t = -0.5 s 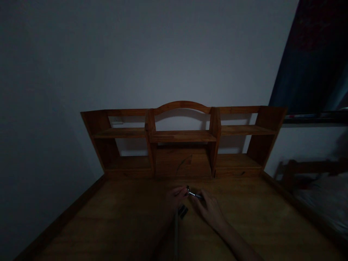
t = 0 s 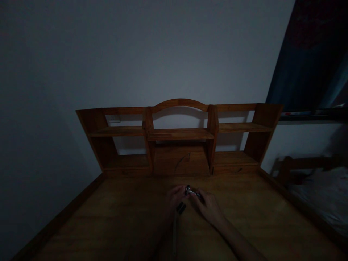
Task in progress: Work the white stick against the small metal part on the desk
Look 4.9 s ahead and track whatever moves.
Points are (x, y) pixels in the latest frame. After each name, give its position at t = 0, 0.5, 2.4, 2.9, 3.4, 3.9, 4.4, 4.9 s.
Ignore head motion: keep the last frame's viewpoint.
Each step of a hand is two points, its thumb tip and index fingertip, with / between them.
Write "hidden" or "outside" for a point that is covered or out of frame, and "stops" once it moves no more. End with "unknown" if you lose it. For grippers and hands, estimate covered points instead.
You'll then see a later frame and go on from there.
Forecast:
metal razor handle with dark grip: (197, 194) (198, 194) (202, 192) (205, 189) (200, 193) (193, 201) (196, 196) (197, 196)
small dark razor cartridge tray: (181, 208) (181, 208) (181, 208) (181, 208) (181, 208) (186, 209) (188, 205) (189, 206)
small dark razor head: (187, 190) (188, 188) (186, 189) (179, 189) (168, 197) hidden hidden hidden
left hand: (185, 188)/(187, 187) (180, 186)/(189, 184) (186, 196)/(191, 187) (181, 187)/(179, 189) (178, 198)/(177, 197) (183, 208)/(183, 207) (188, 205)/(188, 204) (187, 205)/(188, 204)
right hand: (194, 195)/(192, 196) (194, 193)/(194, 198) (198, 189)/(199, 198) (202, 187)/(202, 195) (196, 192)/(195, 195) (193, 214)/(189, 200) (197, 203)/(190, 196) (196, 202)/(192, 197)

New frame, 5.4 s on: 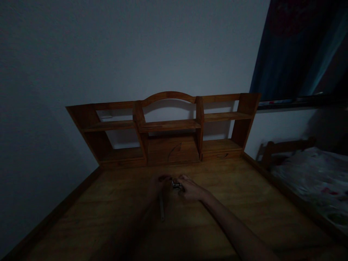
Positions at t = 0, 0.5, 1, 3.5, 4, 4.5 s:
metal razor handle with dark grip: (179, 186) (182, 180) (183, 179) (194, 170) (192, 167) (187, 166)
white stick: (162, 207) (162, 207) (162, 207) (159, 204) (170, 165) hidden
small dark razor cartridge tray: (175, 185) (176, 186) (175, 195) stops
left hand: (170, 178)/(171, 177) (172, 180)/(173, 179) (181, 182)/(181, 180) (164, 196)/(163, 186) (167, 172)/(170, 169) unknown
right hand: (182, 194)/(175, 186) (178, 192)/(179, 180) (184, 183)/(180, 179) (192, 171)/(191, 167) (192, 168)/(189, 167) (188, 170)/(186, 168)

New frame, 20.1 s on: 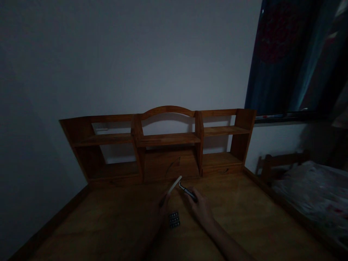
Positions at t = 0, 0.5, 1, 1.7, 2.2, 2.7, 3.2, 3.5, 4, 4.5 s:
right hand: (188, 194)/(186, 191) (189, 193)/(187, 191) (190, 192)/(189, 190) (191, 192)/(189, 190) (189, 193)/(187, 191) (192, 191)/(190, 189) (191, 192)/(188, 190) (191, 193)/(188, 190) (192, 189)/(189, 190) (193, 185)/(189, 193)

